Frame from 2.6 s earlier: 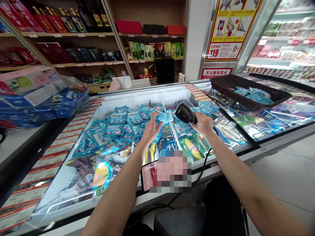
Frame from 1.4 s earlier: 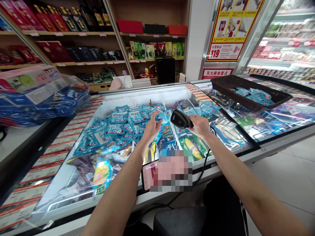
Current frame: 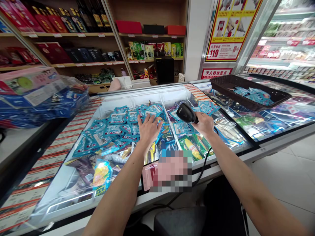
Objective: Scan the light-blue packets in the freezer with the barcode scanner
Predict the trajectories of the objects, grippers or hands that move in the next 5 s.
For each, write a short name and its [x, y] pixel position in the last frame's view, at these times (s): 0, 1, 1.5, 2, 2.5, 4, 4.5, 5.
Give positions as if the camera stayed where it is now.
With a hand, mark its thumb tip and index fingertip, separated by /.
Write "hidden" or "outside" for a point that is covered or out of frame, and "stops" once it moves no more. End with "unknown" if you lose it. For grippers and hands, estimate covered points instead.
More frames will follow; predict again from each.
black corded barcode scanner: [187, 113] [188, 113] [188, 113] [188, 113] [184, 117] [181, 121] [181, 119] [192, 111]
light-blue packet: [181, 127] [181, 127] [176, 128] [165, 121] [164, 119] [163, 117] [162, 116] [155, 113]
left hand: [162, 123]/[162, 119] [174, 133]/[178, 131] [173, 130]/[174, 124] [165, 125]/[163, 114] [160, 120]/[155, 113] [159, 120]/[156, 115] [159, 119]/[155, 114] [153, 119]/[147, 108]
right hand: [193, 120]/[194, 116] [194, 119]/[195, 115] [195, 119]/[196, 115] [194, 120]/[195, 116] [192, 122]/[192, 119] [189, 125]/[187, 121] [191, 124]/[189, 120] [197, 118]/[199, 114]

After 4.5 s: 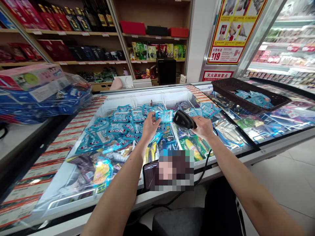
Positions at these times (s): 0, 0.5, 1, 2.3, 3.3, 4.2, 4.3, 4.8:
black corded barcode scanner: [184, 119] [195, 112] [193, 113] [192, 118] [190, 122] [187, 122] [187, 122] [185, 120]
light-blue packet: [165, 116] [158, 113] [158, 113] hidden hidden hidden hidden hidden
light-blue packet: hidden [193, 128] [193, 128] [175, 111] stops
left hand: [162, 119]/[158, 113] [157, 118]/[151, 107] [164, 121]/[164, 117] [175, 117]/[170, 105] [173, 117]/[169, 110] stops
right hand: [193, 124]/[191, 120] [199, 119]/[202, 115] [198, 119]/[200, 115] [202, 124]/[199, 119] [200, 126]/[196, 122] [197, 127]/[194, 122] [197, 127]/[194, 122] [195, 128]/[193, 122]

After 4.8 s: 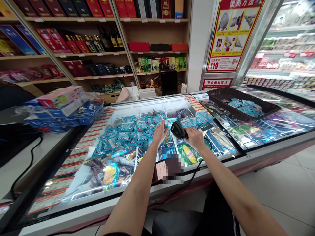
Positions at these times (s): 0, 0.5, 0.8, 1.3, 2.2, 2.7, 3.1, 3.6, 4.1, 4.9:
black corded barcode scanner: [179, 130] [180, 130] [188, 127] [196, 123] [222, 116] [220, 116] [203, 116] [189, 122] [181, 132] [177, 134]
light-blue packet: [170, 123] [170, 123] [162, 122] [161, 120] hidden hidden hidden hidden hidden hidden
light-blue packet: hidden hidden hidden hidden hidden hidden hidden [176, 133] [169, 135] [160, 128]
left hand: [169, 128]/[166, 121] [169, 128]/[166, 121] [164, 125]/[159, 119] [173, 131]/[171, 124] [210, 127]/[211, 116] [209, 125]/[209, 119] [199, 129]/[200, 122] [178, 143]/[176, 126] [169, 137]/[170, 128] [161, 132]/[156, 125]
right hand: [187, 136]/[186, 131] [189, 136]/[187, 131] [194, 133]/[194, 129] [198, 129]/[201, 127] [220, 119]/[217, 121] [218, 118]/[216, 122] [203, 120]/[205, 122] [190, 129]/[195, 127] [186, 139]/[187, 132] [184, 140]/[182, 133]

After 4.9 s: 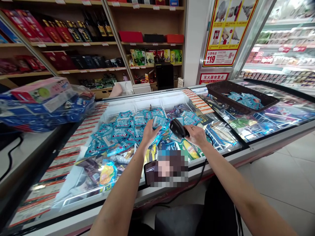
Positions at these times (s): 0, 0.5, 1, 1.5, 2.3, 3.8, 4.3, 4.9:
black corded barcode scanner: [179, 128] [176, 131] [176, 132] [174, 133] [174, 132] [184, 123] [189, 120] [185, 124]
light-blue packet: hidden hidden hidden hidden hidden [179, 135] [179, 135] [169, 129]
left hand: [161, 126]/[155, 119] [159, 125]/[151, 117] [157, 124]/[156, 120] [160, 126]/[159, 124] [161, 127]/[160, 123] [161, 128]/[164, 124] [177, 138]/[178, 125] [170, 127]/[166, 122]
right hand: [186, 134]/[184, 127] [184, 135]/[182, 128] [183, 136]/[181, 129] [183, 137]/[180, 130] [182, 137]/[181, 131] [190, 130]/[191, 125] [194, 127]/[196, 122] [191, 130]/[192, 125]

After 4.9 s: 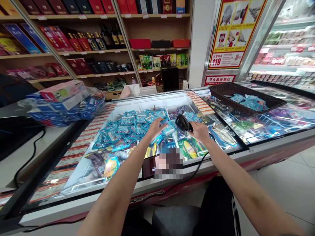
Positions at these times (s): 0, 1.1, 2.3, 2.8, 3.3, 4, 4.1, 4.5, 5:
black corded barcode scanner: [184, 123] [177, 131] [178, 128] [179, 127] [182, 124] [184, 121] [184, 122] [181, 124] [179, 127]
light-blue packet: [168, 128] [160, 124] hidden [158, 122] hidden hidden hidden hidden hidden
light-blue packet: hidden hidden hidden hidden hidden [173, 124] [172, 123] [168, 119] [168, 120]
left hand: [168, 125]/[165, 121] [158, 124]/[155, 124] unknown
right hand: [189, 130]/[190, 124] [184, 135]/[183, 130] [186, 133]/[185, 128] [187, 133]/[186, 127] [188, 131]/[188, 126] [189, 128]/[190, 123] [189, 128]/[190, 123] [188, 130]/[188, 125] [187, 133]/[185, 127]

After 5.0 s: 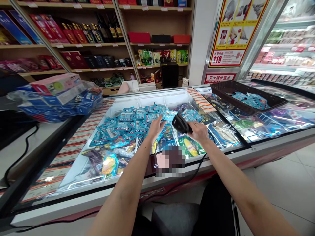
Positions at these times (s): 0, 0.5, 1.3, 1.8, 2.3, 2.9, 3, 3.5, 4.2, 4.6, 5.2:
black corded barcode scanner: [181, 124] [179, 125] [179, 125] [182, 122] [187, 119] [192, 117] [194, 119] [200, 112] [201, 111] [199, 114] [192, 118]
light-blue packet: [169, 117] [167, 115] [169, 115] [169, 115] [162, 115] hidden hidden hidden hidden hidden hidden
light-blue packet: hidden hidden hidden hidden hidden hidden hidden [189, 118] [188, 116] [179, 113] [175, 113]
left hand: [167, 122]/[164, 117] [166, 121]/[163, 118] [166, 121]/[164, 117] [167, 121]/[164, 121] [162, 119]/[160, 112] [161, 122]/[163, 115] [162, 122]/[164, 114] [171, 121]/[171, 118] [191, 122]/[181, 114] [179, 118]/[172, 107] [174, 116]/[172, 112]
right hand: [189, 130]/[187, 124] [187, 131]/[185, 125] [187, 131]/[185, 125] [190, 129]/[189, 123] [192, 126]/[195, 121] [197, 125]/[200, 120] [199, 125]/[200, 120] [203, 119]/[206, 114] [204, 119]/[207, 114] [204, 120]/[205, 115] [199, 124]/[198, 119]

